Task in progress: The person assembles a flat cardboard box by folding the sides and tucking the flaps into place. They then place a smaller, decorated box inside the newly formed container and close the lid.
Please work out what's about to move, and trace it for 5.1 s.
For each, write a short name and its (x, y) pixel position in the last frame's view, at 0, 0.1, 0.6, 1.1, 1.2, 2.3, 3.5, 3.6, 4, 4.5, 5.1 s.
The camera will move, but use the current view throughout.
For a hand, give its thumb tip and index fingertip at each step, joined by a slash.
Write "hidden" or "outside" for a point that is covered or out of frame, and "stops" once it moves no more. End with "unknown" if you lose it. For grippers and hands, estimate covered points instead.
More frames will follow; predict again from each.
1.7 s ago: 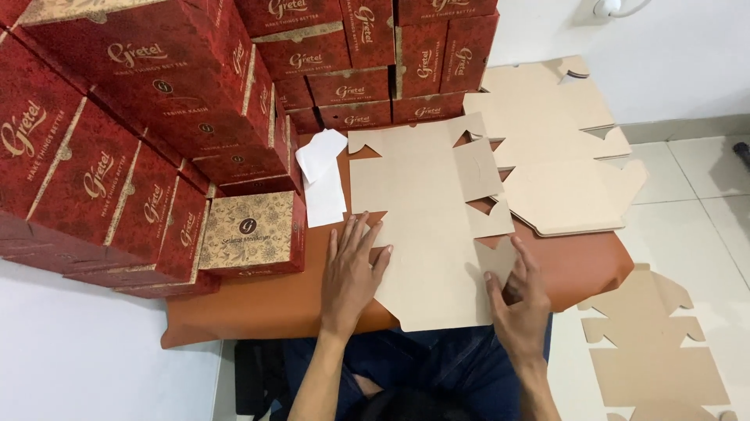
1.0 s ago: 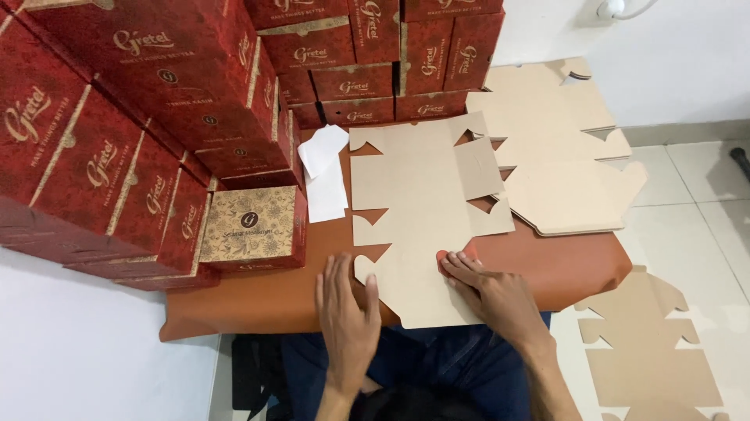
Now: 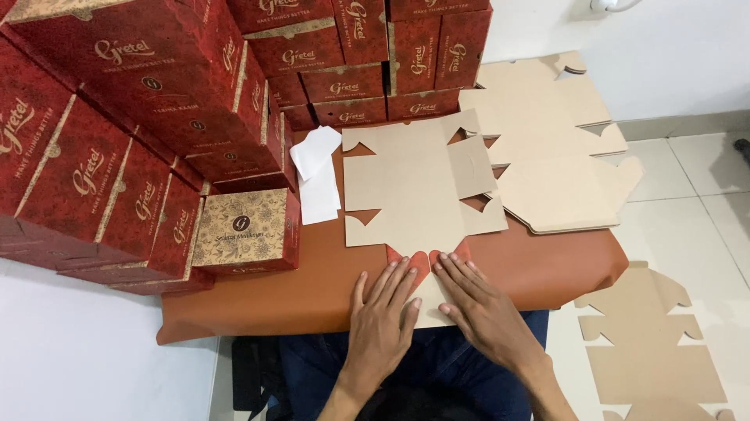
left hand: (419, 300)/(417, 268) (412, 297)/(416, 266) (372, 297)/(370, 261) (404, 318)/(399, 282) (413, 326)/(400, 282) (398, 292)/(400, 290) (364, 244)/(344, 217) (376, 240)/(353, 212) (421, 255)/(405, 228) (408, 255)/(399, 221) (368, 240)/(357, 215)
right hand: (440, 307)/(433, 264) (433, 315)/(432, 264) (435, 320)/(438, 272) (465, 305)/(473, 261) (460, 313)/(468, 263) (471, 247)/(501, 219) (434, 252)/(431, 229) (433, 251)/(431, 228) (434, 251)/(431, 229) (433, 255)/(423, 236) (477, 250)/(489, 229)

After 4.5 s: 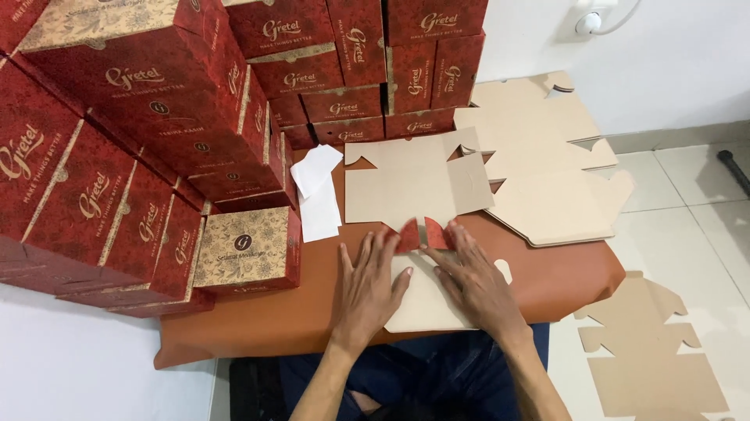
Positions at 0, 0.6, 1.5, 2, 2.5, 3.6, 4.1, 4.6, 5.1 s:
foldable cardboard box blank with red printed outside: (417, 227) (420, 231) (421, 245) (428, 253) (424, 230) (417, 234) stops
left hand: (410, 271)/(400, 237) (369, 256)/(358, 231) (368, 332)/(381, 293) (362, 306)/(366, 289) (364, 217)/(359, 208) (410, 275)/(409, 238) stops
right hand: (434, 270)/(423, 251) (477, 263)/(488, 242) (489, 324)/(473, 304) (517, 291)/(516, 288) (449, 229)/(487, 176) (422, 265)/(426, 234) (421, 267)/(426, 233) (417, 272)/(426, 233) (425, 263)/(425, 232)

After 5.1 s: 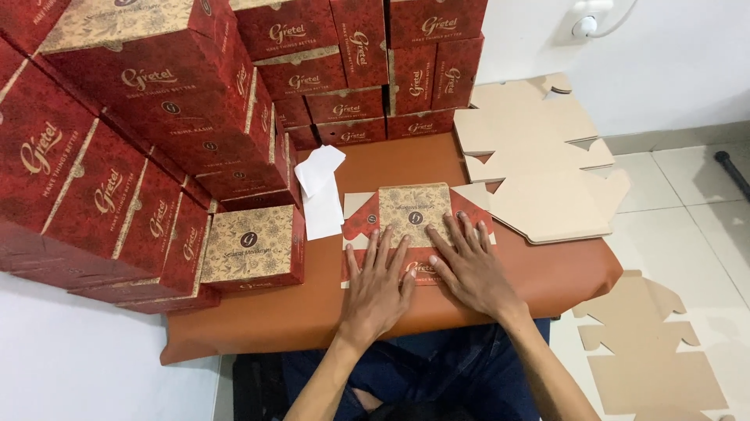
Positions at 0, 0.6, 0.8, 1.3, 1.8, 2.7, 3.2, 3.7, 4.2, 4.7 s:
left hand: (414, 272)/(408, 238) (412, 268)/(407, 235) (404, 261)/(400, 228) (389, 251)/(363, 190) (384, 249)/(365, 189) (363, 276)/(385, 242) (404, 287)/(395, 249) (435, 287)/(424, 243) (436, 286)/(423, 242) (425, 299)/(417, 248)
right hand: (426, 261)/(426, 231) (424, 260)/(424, 225) (428, 255)/(428, 229) (458, 242)/(454, 187) (453, 243)/(462, 184) (477, 257)/(431, 244) (434, 272)/(425, 255) (437, 266)/(431, 247) (418, 181)/(416, 168) (426, 170)/(425, 171)

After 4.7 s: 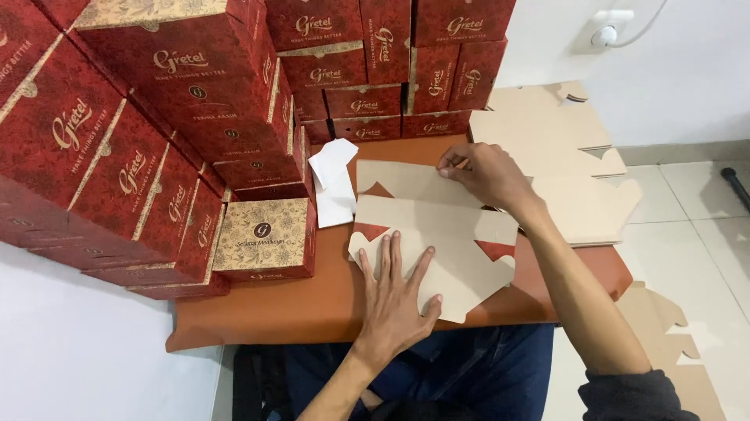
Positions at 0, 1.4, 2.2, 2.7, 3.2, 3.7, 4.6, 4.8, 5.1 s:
left hand: (437, 298)/(431, 247) (375, 239)/(402, 209) (383, 189)/(392, 157) (409, 284)/(403, 250) (415, 282)/(410, 249) (414, 283)/(409, 249) (399, 312)/(366, 273) (446, 327)/(422, 279) (451, 324)/(429, 281)
right hand: (443, 170)/(442, 171) (432, 320)/(417, 292) (489, 296)/(486, 281) (510, 295)/(525, 270) (513, 289)/(529, 268) (453, 313)/(454, 279) (453, 302)/(450, 283) stops

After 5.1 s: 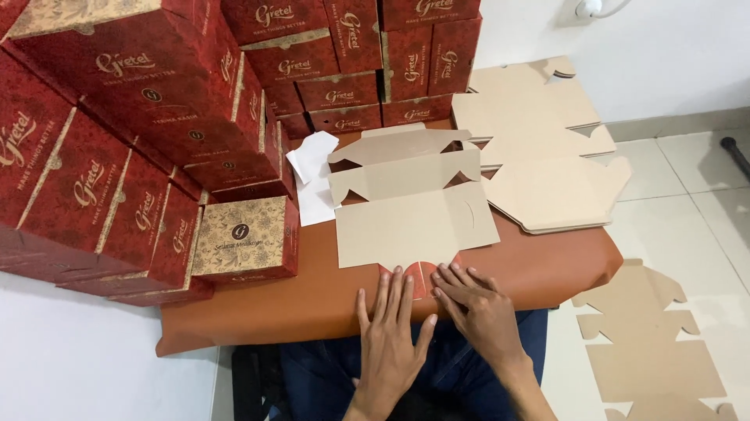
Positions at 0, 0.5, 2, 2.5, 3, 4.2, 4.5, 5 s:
foldable cardboard box blank with red printed outside: (410, 214) (412, 217) (410, 200) (407, 198) (407, 199) (406, 199) (407, 204) (408, 219)
left hand: (435, 316)/(411, 273) (386, 295)/(377, 260) (406, 253)/(392, 255) (401, 235)/(405, 214) (401, 241)/(393, 218) (406, 251)/(404, 223) (395, 272)/(406, 255) (415, 289)/(404, 265)
right hand: (438, 291)/(434, 274) (443, 294)/(457, 257) (439, 246)/(446, 227) (439, 233)/(444, 210) (440, 233)/(442, 218) (422, 254)/(428, 225) (439, 258)/(448, 252) (476, 246)/(486, 218)

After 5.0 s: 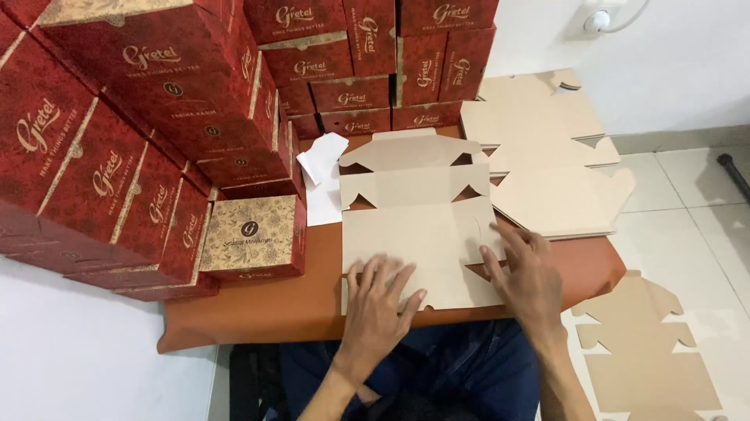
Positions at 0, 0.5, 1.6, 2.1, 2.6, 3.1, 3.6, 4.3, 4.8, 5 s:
foldable cardboard box blank with red printed outside: (417, 222) (421, 221) (415, 219) (417, 219) (416, 218) (417, 218) (417, 219) (417, 222) (430, 220) (443, 204)
left hand: (423, 291)/(412, 267) (429, 299)/(424, 261) (378, 249)/(388, 224) (369, 206)/(366, 208) (367, 230)/(375, 206) (402, 258)/(405, 227) (422, 274)/(405, 230) (381, 264)/(369, 250) (363, 247)/(354, 230) (372, 207)/(371, 178)
right hand: (484, 251)/(494, 223) (463, 205)/(479, 179) (422, 251)/(426, 224) (426, 250)/(427, 223) (425, 250)/(426, 223) (426, 251)/(426, 223) (424, 254)/(427, 225) (480, 152)/(478, 137) (524, 162)/(514, 170) (554, 197)/(545, 193)

